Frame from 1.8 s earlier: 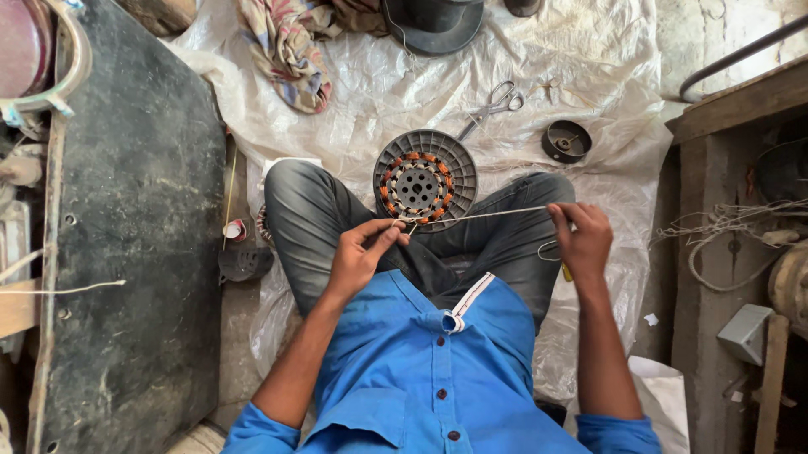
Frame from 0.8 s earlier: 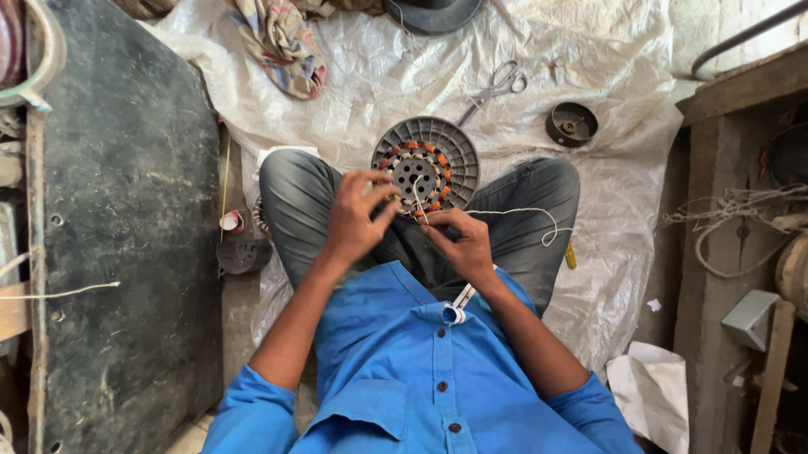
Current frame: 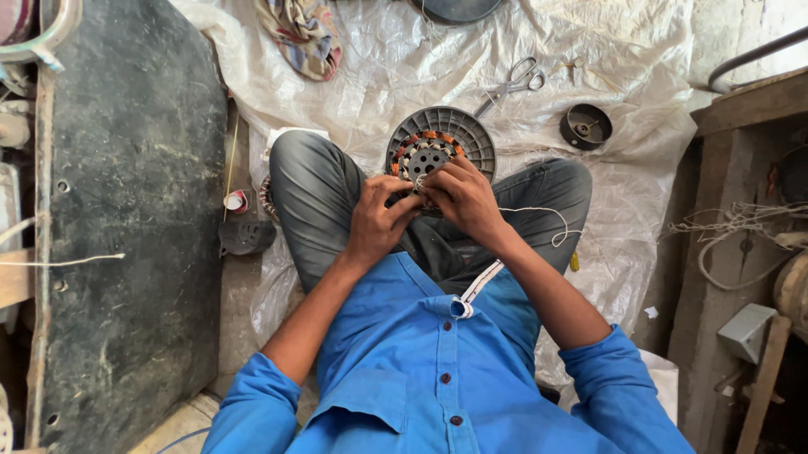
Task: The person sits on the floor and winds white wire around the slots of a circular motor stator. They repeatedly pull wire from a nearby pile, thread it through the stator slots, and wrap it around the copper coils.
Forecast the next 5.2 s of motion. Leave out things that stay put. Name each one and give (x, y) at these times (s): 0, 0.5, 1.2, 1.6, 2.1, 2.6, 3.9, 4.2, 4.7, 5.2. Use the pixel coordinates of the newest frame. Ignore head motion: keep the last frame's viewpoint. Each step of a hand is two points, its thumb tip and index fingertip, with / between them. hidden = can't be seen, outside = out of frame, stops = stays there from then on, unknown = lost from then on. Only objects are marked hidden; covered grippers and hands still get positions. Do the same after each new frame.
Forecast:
white binding string: (511, 209) (491, 209) (451, 300) (444, 295) (443, 291) (446, 281) (459, 253) (445, 244) (372, 194) (374, 190)
left hand: (417, 213)/(420, 199) (422, 216)/(423, 199) (421, 214)/(424, 199) (422, 212)/(426, 198) (420, 210)/(426, 199) (425, 213)/(430, 200) (411, 279)/(417, 272) (419, 261)/(413, 224) (280, 183)/(263, 171) (277, 175)/(279, 183)
right hand: (428, 193)/(430, 189) (453, 203)/(481, 174) (489, 363)/(486, 357) (430, 222)/(438, 216) (427, 234)/(426, 234) (444, 247)/(437, 242) (520, 232)/(521, 222) (477, 238)/(478, 226) (511, 197)/(514, 189) (505, 214)/(508, 206)

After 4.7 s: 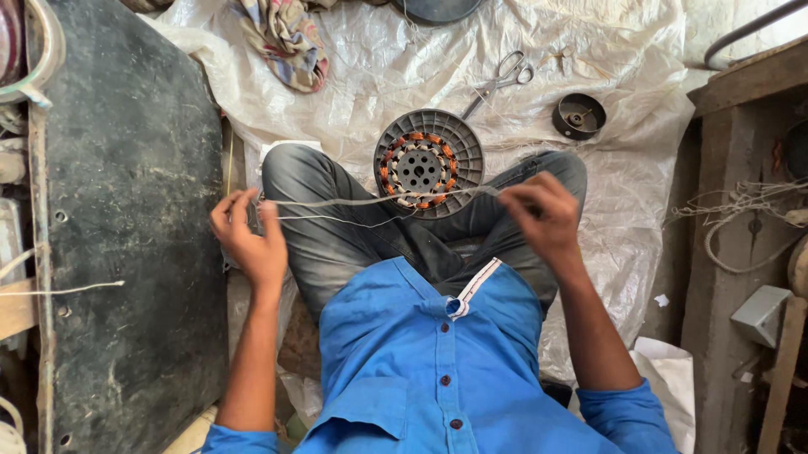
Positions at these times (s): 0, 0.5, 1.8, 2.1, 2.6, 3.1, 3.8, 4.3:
white binding string: (360, 202) (359, 197) (379, 205) (332, 213) (311, 213) (360, 223) (363, 241) (338, 229)
left hand: (269, 198)/(252, 188) (263, 191)/(267, 198) (352, 204)/(347, 198) (435, 258)/(429, 251) (404, 245)/(381, 195) (298, 205)/(277, 182) (332, 250)/(343, 263) (412, 283)/(411, 263)
right hand: (499, 194)/(501, 186) (493, 211)/(496, 203) (490, 211)/(494, 202) (447, 249)/(449, 237) (454, 246)/(455, 236) (505, 221)/(508, 214) (523, 207)/(526, 199) (547, 173)/(544, 162)

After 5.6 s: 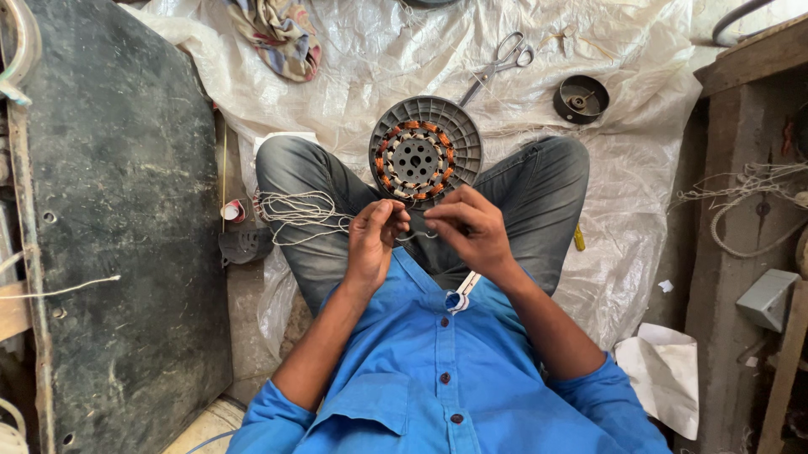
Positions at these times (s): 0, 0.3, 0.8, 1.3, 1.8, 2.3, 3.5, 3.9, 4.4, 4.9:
white binding string: (322, 217) (314, 214) (314, 213) (312, 213) (310, 214) (323, 217) (414, 197) (416, 200) (415, 198) (423, 198)
left hand: (386, 206)/(402, 208) (399, 211)/(406, 209) (398, 214)/(400, 206) (400, 216)/(400, 208) (414, 209)/(410, 198) (426, 223)/(421, 216) (383, 209)/(406, 217) (407, 218)/(419, 224) (398, 211)/(410, 216) (397, 215)/(406, 218)
right hand: (430, 221)/(431, 210) (437, 187)/(435, 178) (443, 183)/(442, 176) (432, 176)/(432, 170) (426, 182)/(423, 171) (399, 333)/(384, 317) (696, 167)/(692, 166) (474, 212)/(486, 186) (479, 217)/(489, 185) (712, 162)/(724, 158)

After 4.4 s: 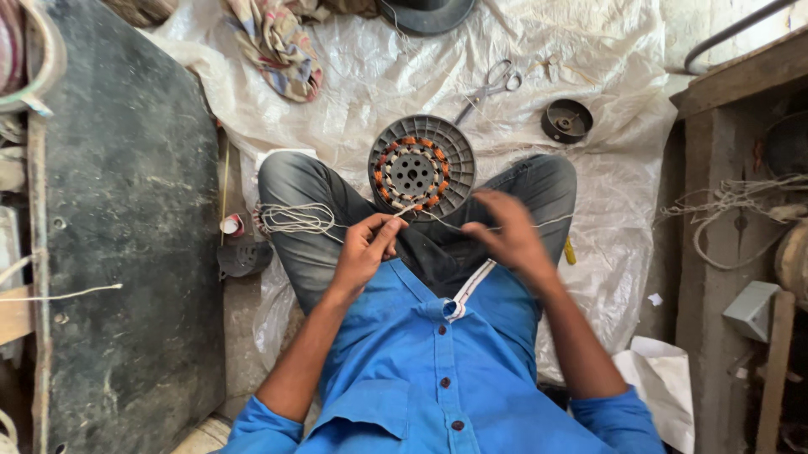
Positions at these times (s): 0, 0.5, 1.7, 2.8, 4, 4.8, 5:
white binding string: (410, 209) (418, 210) (440, 207) (425, 220) (419, 212) (488, 226) (492, 224)
left hand: (394, 221)/(406, 227) (393, 225)/(402, 229) (388, 228)/(395, 231) (393, 226)/(402, 230) (394, 236)/(402, 235) (394, 188)/(401, 178) (398, 177)/(395, 149)
right hand: (471, 228)/(480, 197) (686, 177)/(697, 173) (642, 177)/(641, 171) (438, 252)/(432, 243) (456, 244)/(453, 238) (420, 231)/(419, 220) (423, 230)/(426, 220)

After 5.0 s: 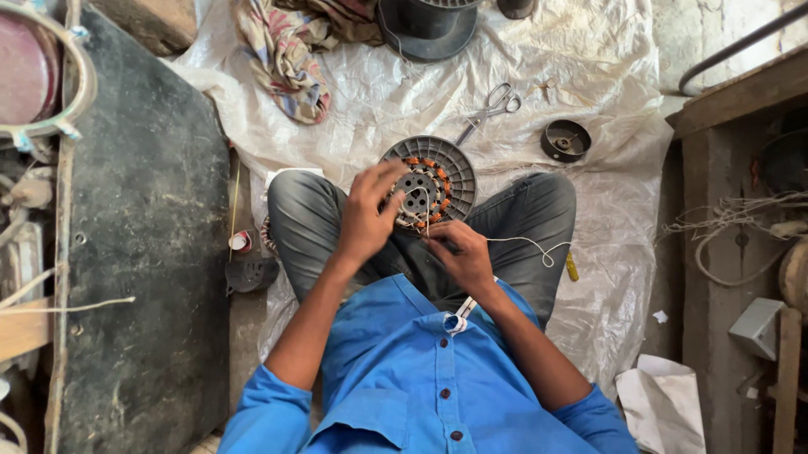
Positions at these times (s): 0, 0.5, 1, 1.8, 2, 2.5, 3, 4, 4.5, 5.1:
white binding string: (492, 240) (499, 238) (499, 238) (444, 251) (430, 232) (440, 236) (446, 290) (422, 250) stops
left hand: (401, 195)/(398, 168) (406, 231)/(404, 220) (407, 236)/(410, 221) stops
right hand: (425, 245)/(428, 236) (414, 216)/(415, 209) (414, 216)/(417, 209) (459, 237)/(468, 231) (426, 242)/(434, 236) (460, 242)/(471, 225) (488, 341)/(490, 340) (425, 254)/(420, 253) (422, 263)/(416, 258) (428, 261)/(420, 257)

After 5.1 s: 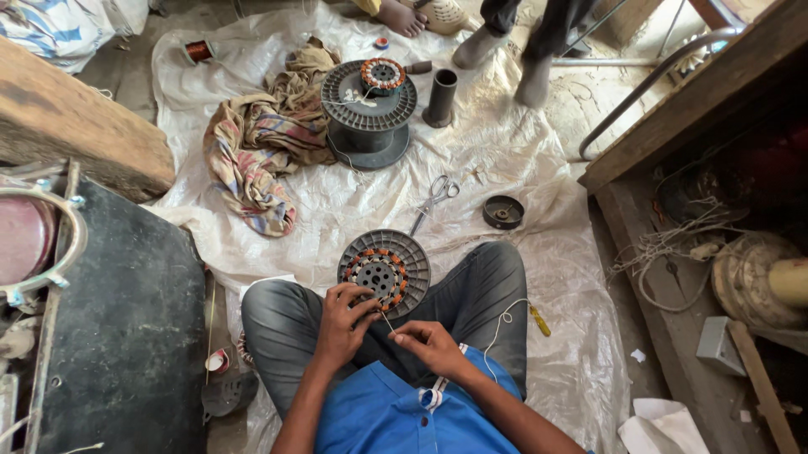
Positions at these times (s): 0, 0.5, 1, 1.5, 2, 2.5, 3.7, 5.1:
white binding string: (390, 328) (391, 317) (388, 331) (389, 326) (380, 332) (379, 335) (430, 313) (337, 314)
left hand: (378, 317)/(377, 303) (375, 317)/(373, 306) (379, 313)/(378, 304) (376, 314)/(375, 303) (374, 314)/(369, 303) (376, 316)/(371, 306) (393, 347)/(391, 341) (260, 335)/(259, 325)
right hand: (398, 339)/(391, 337) (403, 328)/(396, 325) (394, 343)/(390, 339) (396, 341)/(393, 337) (389, 354)/(386, 347) (385, 354)/(381, 348) (476, 286)/(475, 279) (450, 292)/(448, 284)

